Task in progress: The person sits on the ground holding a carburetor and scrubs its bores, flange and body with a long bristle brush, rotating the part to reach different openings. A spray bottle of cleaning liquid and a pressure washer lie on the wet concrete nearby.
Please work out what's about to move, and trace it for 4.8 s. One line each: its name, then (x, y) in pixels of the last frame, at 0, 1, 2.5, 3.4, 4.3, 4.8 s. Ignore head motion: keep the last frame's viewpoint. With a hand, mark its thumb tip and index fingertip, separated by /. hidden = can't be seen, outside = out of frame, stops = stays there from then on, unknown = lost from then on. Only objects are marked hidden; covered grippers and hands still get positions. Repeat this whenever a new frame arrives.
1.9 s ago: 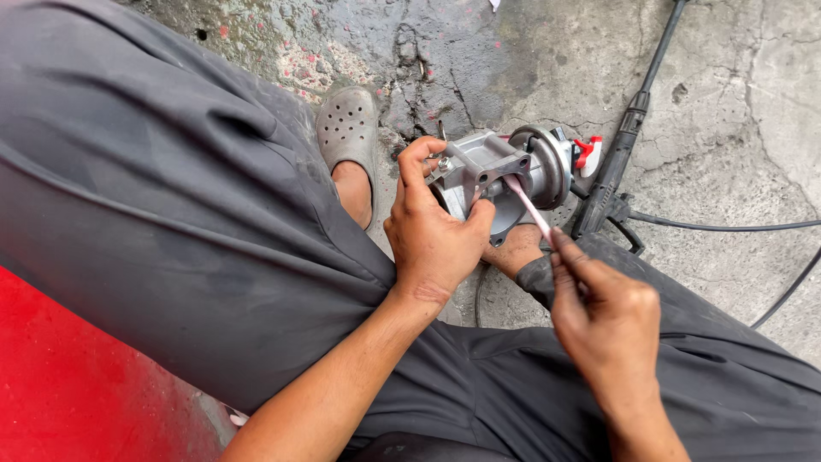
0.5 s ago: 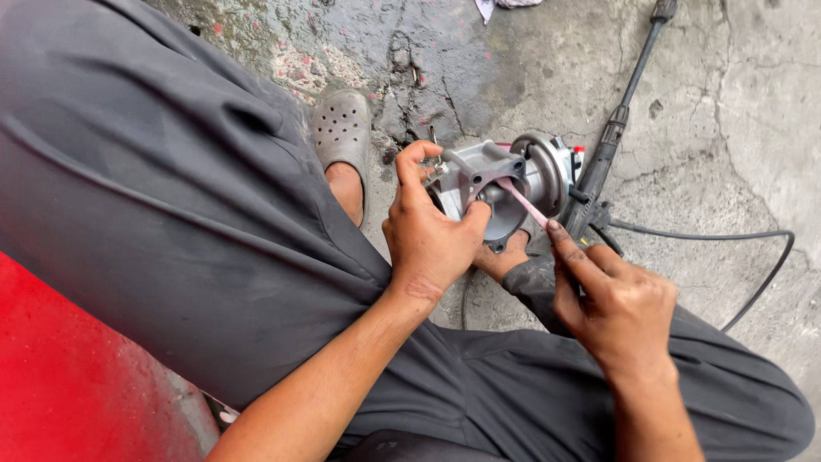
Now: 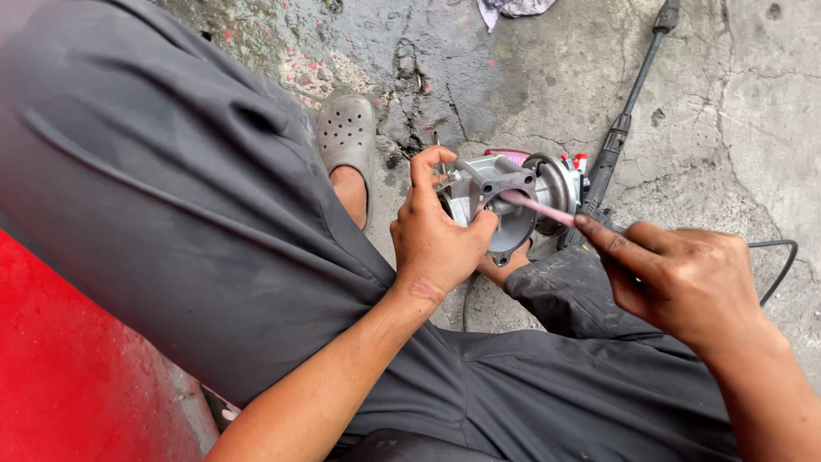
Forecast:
pink toothbrush: (549, 212) (546, 211) (536, 230) (529, 233) (539, 231) (539, 227)
left hand: (486, 210)/(447, 157) (480, 211)/(441, 155) (486, 214)/(449, 161) (490, 217)/(458, 164) (489, 213)/(458, 163) (497, 215)/(473, 163)
right hand: (614, 253)/(579, 224) (601, 252)/(573, 222) (564, 281)/(560, 248) (550, 285)/(545, 250) (553, 282)/(553, 248) (558, 279)/(556, 246)

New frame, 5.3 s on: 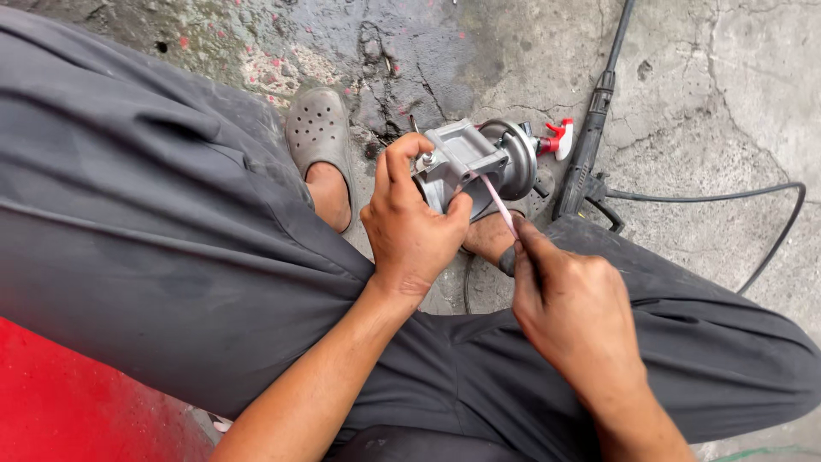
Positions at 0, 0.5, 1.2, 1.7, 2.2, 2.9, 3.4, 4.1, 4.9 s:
pink toothbrush: (502, 208) (495, 200) (499, 206) (491, 200) (504, 203) (489, 200) (496, 202) (488, 205) (478, 202)
right hand: (514, 241)/(514, 214) (511, 247)/(512, 213) (506, 240)/(507, 203) (509, 246)/(508, 217) (528, 251)/(524, 219) (502, 247)/(501, 216) (506, 240)/(501, 211) (495, 239)/(490, 211) (491, 251)/(490, 216)

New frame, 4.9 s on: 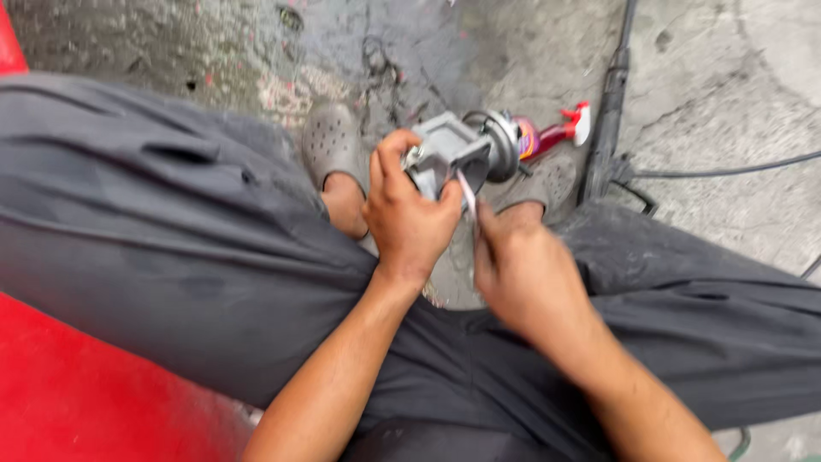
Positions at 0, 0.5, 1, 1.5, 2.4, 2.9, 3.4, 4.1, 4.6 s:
silver metal carburetor: (462, 150) (463, 152) (469, 155) (503, 188) (508, 205) (486, 235) (488, 210) (494, 152) (479, 143)
pink toothbrush: (468, 194) (490, 197) (485, 195) (548, 249) (535, 286) (532, 301) (518, 234) (510, 182) (497, 178)
left hand: (449, 181)/(413, 139) (448, 177)/(410, 138) (451, 180)/(415, 139) (485, 214)/(502, 119) (476, 225)/(556, 118) (485, 237)/(486, 174) (498, 210)/(482, 144) (485, 166)/(459, 112) (474, 170)/(449, 122)
right hand: (485, 241)/(482, 206) (507, 247)/(503, 216) (497, 240)/(493, 206) (522, 226)/(528, 185) (482, 223)/(491, 211) (457, 260)/(465, 272) (508, 239)/(523, 200) (528, 230)/(521, 196) (507, 212)/(500, 180)

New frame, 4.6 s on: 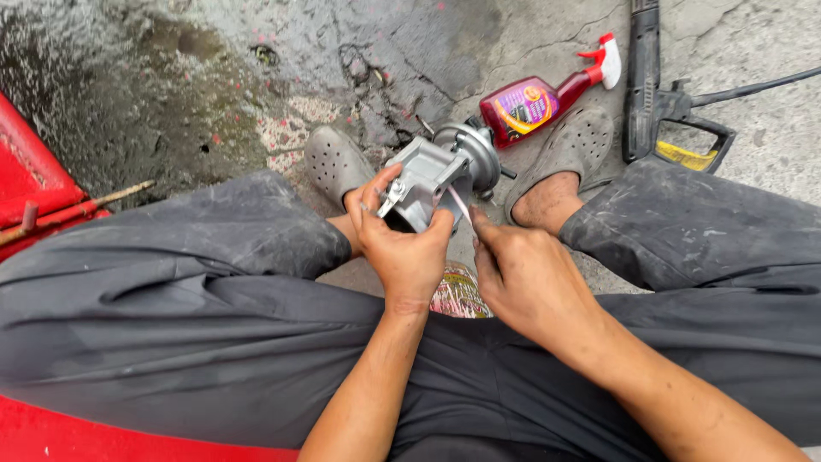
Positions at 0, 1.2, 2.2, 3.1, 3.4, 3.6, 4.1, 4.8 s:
silver metal carburetor: (436, 173) (441, 172) (448, 185) (435, 177) (420, 168) (433, 178) (432, 175) (446, 175)
pink toothbrush: (463, 208) (473, 203) (475, 200) (474, 209) (466, 198) (457, 190) (466, 194) (466, 214)
left hand: (439, 202)/(396, 162) (441, 195)/(399, 156) (446, 210)/(415, 169) (431, 207)/(395, 168) (421, 199)/(377, 164) (429, 208)/(391, 169) (431, 207)/(391, 168) (435, 212)/(399, 172)
right hand: (481, 245)/(470, 207) (481, 238)/(467, 208) (502, 227)/(471, 193) (517, 262)/(499, 230) (502, 249)/(489, 213) (479, 221)/(459, 188) (510, 236)/(489, 207) (487, 261)/(474, 218)

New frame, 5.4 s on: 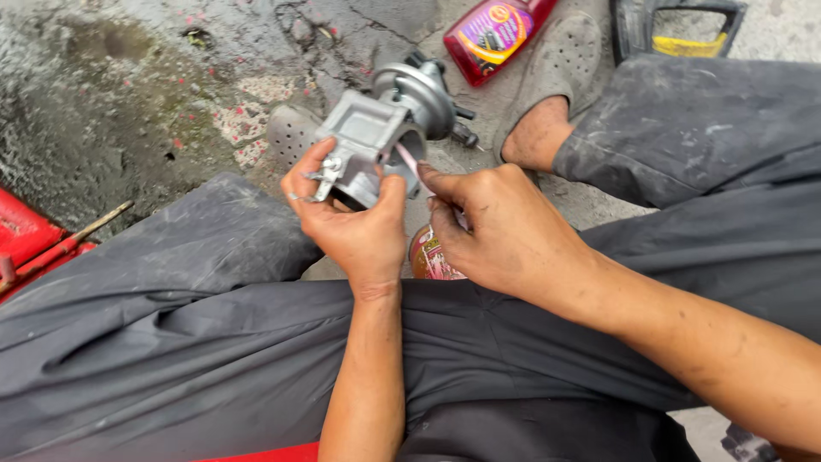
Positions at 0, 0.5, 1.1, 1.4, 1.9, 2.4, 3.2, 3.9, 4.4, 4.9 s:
silver metal carburetor: (382, 132) (376, 128) (387, 134) (379, 139) (383, 141) (387, 144) (409, 151) (385, 147) (410, 161) (407, 156)
pink toothbrush: (410, 160) (408, 164) (412, 174) (421, 166) (419, 157) (422, 142) (433, 158) (459, 173) (433, 191) (428, 181)
left hand: (385, 172)/(330, 142) (382, 173)/(325, 145) (383, 176)/(324, 147) (382, 181)/(320, 153) (385, 182)/(329, 149) (373, 182)/(323, 153) (393, 190)/(344, 152) (363, 196)/(321, 166) (393, 197)/(351, 164) (388, 198)/(339, 167)
right hand: (438, 217)/(419, 173) (438, 221)/(416, 177) (459, 216)/(433, 178) (503, 194)/(440, 162) (489, 184)/(427, 152) (483, 176)/(438, 148) (475, 164)/(430, 143) (523, 182)/(509, 154) (497, 149)/(497, 134) (493, 143)/(501, 134)

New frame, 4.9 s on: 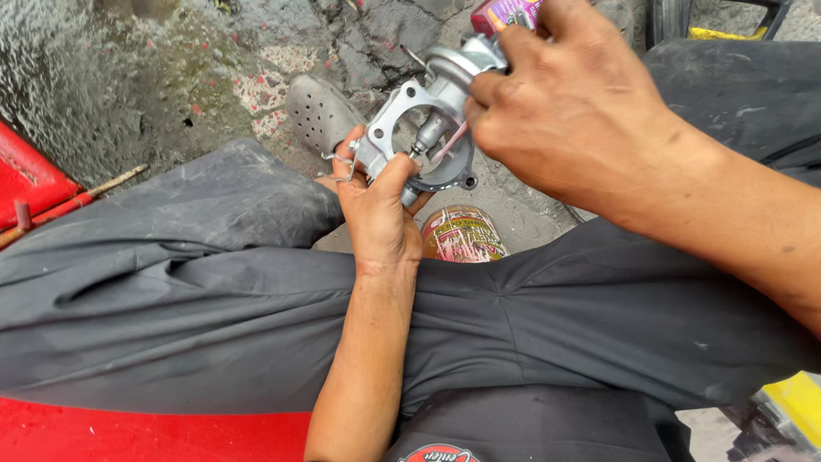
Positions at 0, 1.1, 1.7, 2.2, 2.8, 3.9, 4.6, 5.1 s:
pink toothbrush: (453, 140) (451, 137) (443, 113) (440, 131) (454, 116) (450, 127) (444, 126) (445, 132)
right hand: (525, 101)/(535, 91) (494, 105)/(500, 98) (512, 114)/(516, 88) (512, 101)/(514, 95) (510, 106)/(497, 94) (499, 98)/(487, 71) (519, 97)/(521, 89) (493, 95)/(489, 85)

